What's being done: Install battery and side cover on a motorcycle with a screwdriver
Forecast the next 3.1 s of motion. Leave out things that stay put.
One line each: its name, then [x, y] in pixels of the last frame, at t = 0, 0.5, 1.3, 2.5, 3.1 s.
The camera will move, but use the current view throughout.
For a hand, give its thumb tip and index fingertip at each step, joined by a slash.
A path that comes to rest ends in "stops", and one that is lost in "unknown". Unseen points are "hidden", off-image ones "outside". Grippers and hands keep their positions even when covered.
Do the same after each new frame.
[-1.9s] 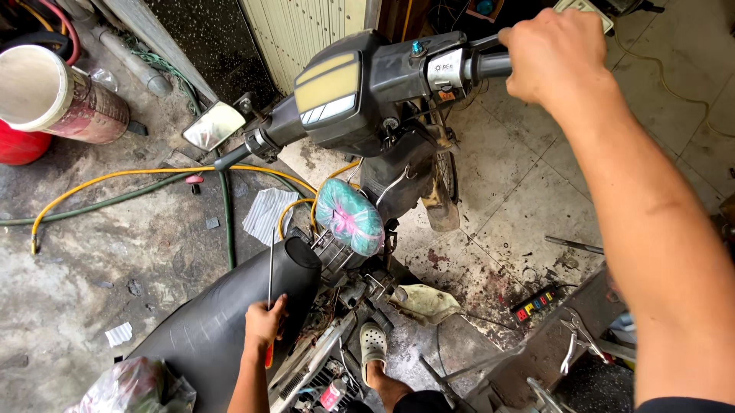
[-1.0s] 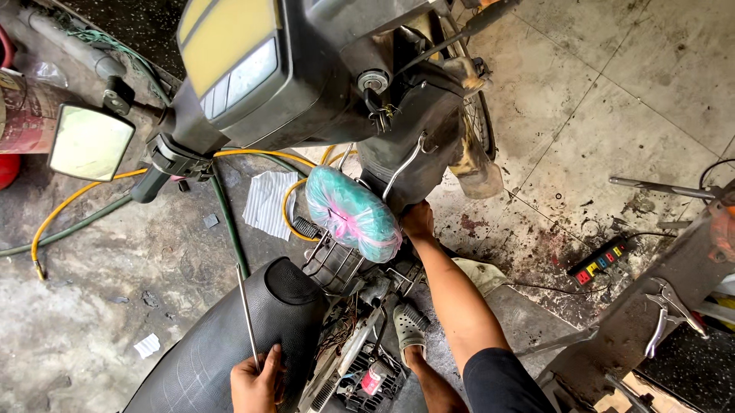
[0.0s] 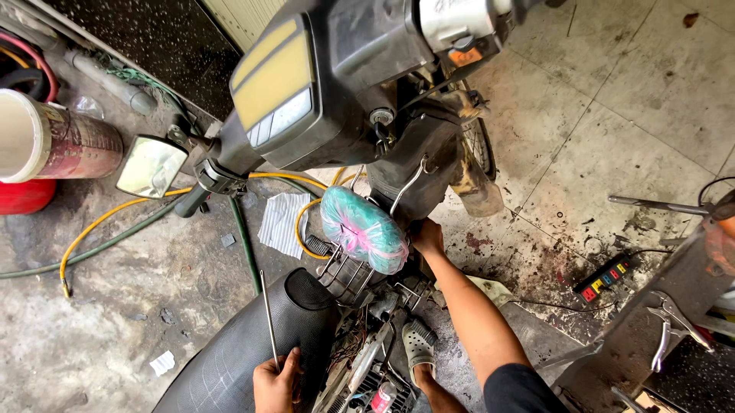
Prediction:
right hand: [414, 227]/[414, 231] [431, 163]/[428, 153] [414, 225]/[411, 230] [411, 217]/[412, 236] [406, 200]/[404, 196]

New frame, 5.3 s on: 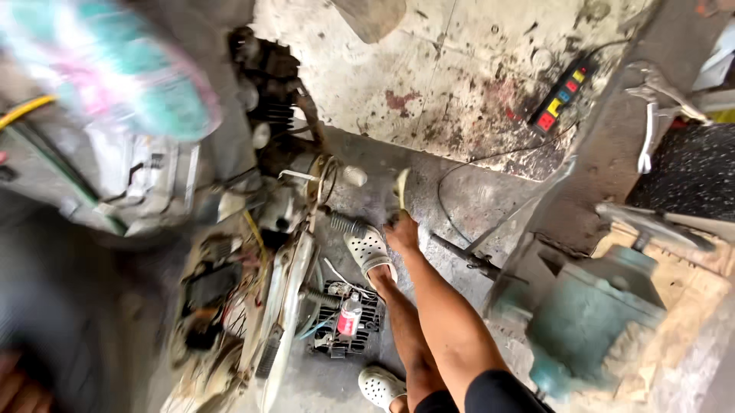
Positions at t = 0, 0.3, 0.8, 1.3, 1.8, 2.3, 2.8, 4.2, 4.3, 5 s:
screwdriver with yellow and red handle: hidden [210, 412] outside outside [249, 391] [256, 376] [257, 377] [264, 363] [263, 364] [231, 377]
gray plastic motorcycle side cover: [401, 195] [391, 278] [350, 342] [324, 318] [291, 286] [267, 289] [263, 287] [259, 273] [257, 274] [249, 280]
left hand: outside/[26, 337] outside outside outside [286, 368]/[286, 379] [242, 361]/[243, 364] [256, 340]/[218, 360] [272, 334]/[239, 351] [265, 336]/[231, 357] [220, 348]/[213, 354]
right hand: [384, 224]/[391, 217] [399, 305]/[416, 307] [392, 357]/[355, 318] [292, 255]/[287, 254] [231, 240]/[278, 233] [220, 248]/[250, 257] [224, 245]/[252, 252] [213, 239]/[241, 243] [211, 237]/[240, 239] [206, 255]/[234, 255]

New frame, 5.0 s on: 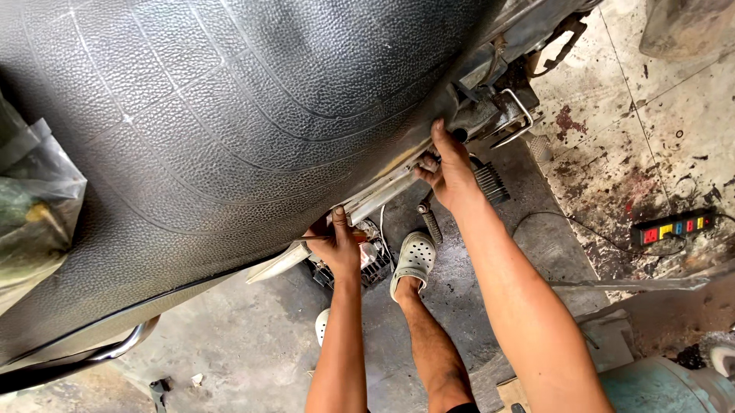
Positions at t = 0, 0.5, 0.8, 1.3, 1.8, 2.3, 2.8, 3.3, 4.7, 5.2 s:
screwdriver with yellow and red handle: [328, 239] [331, 237] [333, 236] [309, 211] [332, 221] [332, 214] [332, 207] [330, 210] [327, 208] [335, 195]
gray plastic motorcycle side cover: [388, 168] [391, 164] [392, 165] [373, 160] [386, 180] [384, 177] [384, 165] [381, 160] [380, 177] [384, 163]
left hand: [338, 206]/[326, 205] [349, 203]/[328, 199] [351, 206]/[313, 201] [350, 201]/[299, 196] [369, 225]/[320, 213] [366, 214]/[315, 201] [363, 205]/[310, 193] [364, 205]/[304, 194] [373, 205]/[333, 205] [382, 201]/[331, 189]
right hand: [436, 115]/[434, 136] [440, 110]/[439, 136] [440, 113]/[438, 139] [449, 129]/[435, 147] [444, 156]/[438, 149] [436, 158]/[443, 162] [435, 147]/[442, 145] [436, 144]/[438, 136] [498, 108]/[494, 122] [497, 95]/[494, 112]

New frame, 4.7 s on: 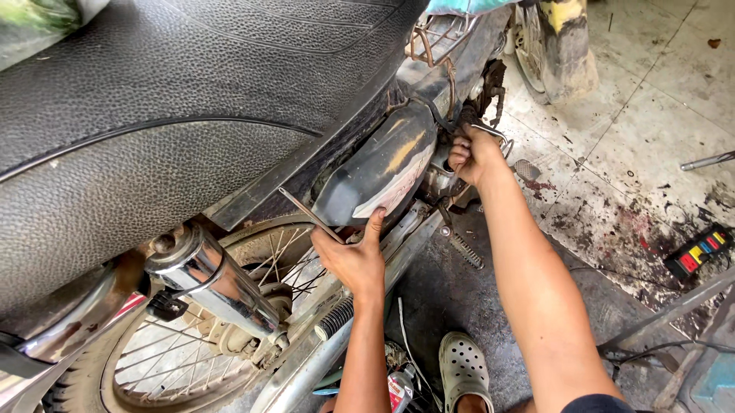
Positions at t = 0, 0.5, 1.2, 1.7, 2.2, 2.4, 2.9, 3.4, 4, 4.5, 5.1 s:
screwdriver with yellow and red handle: [331, 233] [337, 229] [338, 229] [330, 233] [336, 243] [320, 243] [335, 236] [333, 237] [386, 218] [420, 152] [423, 152]
gray plastic motorcycle side cover: [379, 168] [379, 167] [379, 166] [361, 170] [362, 165] [364, 162] [367, 160] [374, 162] [383, 164] [369, 165] [366, 163]
left hand: [380, 214]/[336, 231] [388, 220]/[331, 226] [391, 215]/[332, 223] [361, 210]/[329, 212] [370, 214]/[333, 220] [366, 217]/[321, 221] [364, 210]/[327, 213] [373, 212]/[350, 233] [420, 216]/[411, 223] [428, 168]/[411, 160] [427, 166]/[412, 155]
right hand: [461, 128]/[464, 137] [456, 117]/[459, 130] [450, 118]/[448, 131] [343, 225]/[340, 161] [340, 229]/[336, 163] [342, 227]/[338, 165] [342, 223]/[355, 173] [388, 140]/[393, 161] [492, 174]/[483, 160] [447, 125]/[445, 133] [440, 100]/[455, 108]

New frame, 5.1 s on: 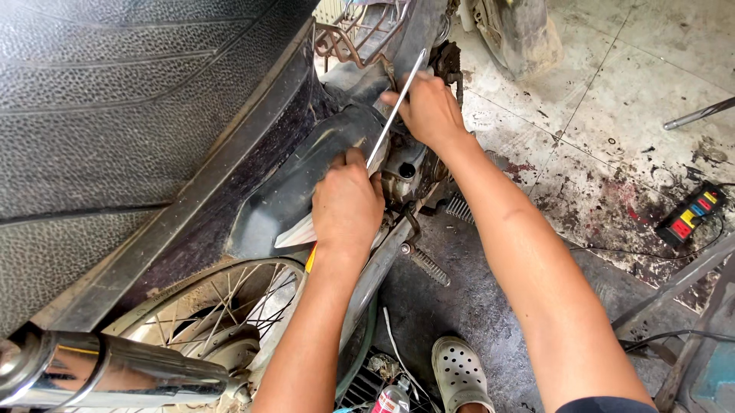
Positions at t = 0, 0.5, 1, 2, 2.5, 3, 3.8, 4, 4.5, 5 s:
screwdriver with yellow and red handle: [369, 162] [372, 161] [381, 116] [418, 74] [441, 115] [391, 197] [436, 128] [420, 154] [394, 156] [386, 212]
left hand: [377, 177]/[357, 167] [377, 180]/[358, 172] [387, 128]/[380, 122] [400, 93]/[389, 66] [433, 74]/[423, 78] [377, 75]/[385, 82] [378, 75]/[385, 81] [378, 76]/[386, 83] [370, 75]/[394, 57] [369, 72]/[395, 58]
right hand: [384, 98]/[404, 104] [393, 106]/[399, 105] [402, 108]/[407, 108] [400, 120]/[402, 120] [413, 167]/[410, 167] [366, 248]/[378, 248] [439, 168]/[421, 166] [409, 198]/[410, 191] [369, 188]/[378, 185] [388, 258]/[400, 252]

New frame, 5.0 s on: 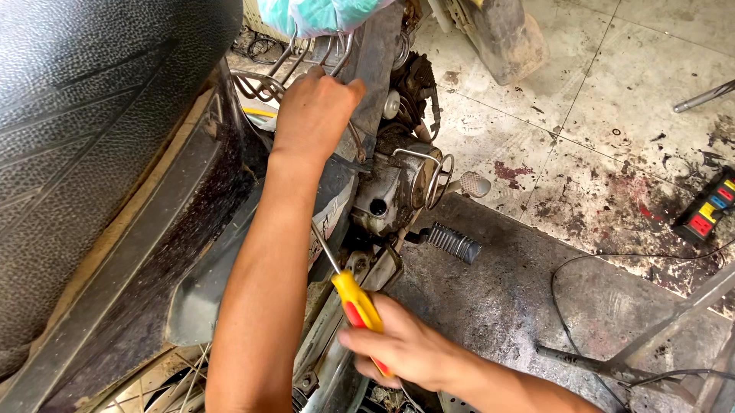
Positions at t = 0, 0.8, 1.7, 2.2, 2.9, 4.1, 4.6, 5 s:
screwdriver with yellow and red handle: [341, 278] [446, 141] [383, 127] [378, 132] [372, 128] [377, 121] [387, 123] [413, 126]
left hand: [320, 112]/[347, 94] [358, 134]/[362, 130] [357, 129]/[359, 134] [367, 127]/[365, 129] [368, 141]/[360, 136] [361, 148]/[359, 140] [360, 142]/[361, 145] [361, 141]/[359, 148]
right hand: [343, 334]/[358, 322] [406, 194]/[424, 191] [374, 178]/[382, 180] [374, 183]/[377, 185] [371, 178]/[377, 158] [371, 171]/[385, 152] [383, 177]/[392, 157] [406, 184]/[413, 162]

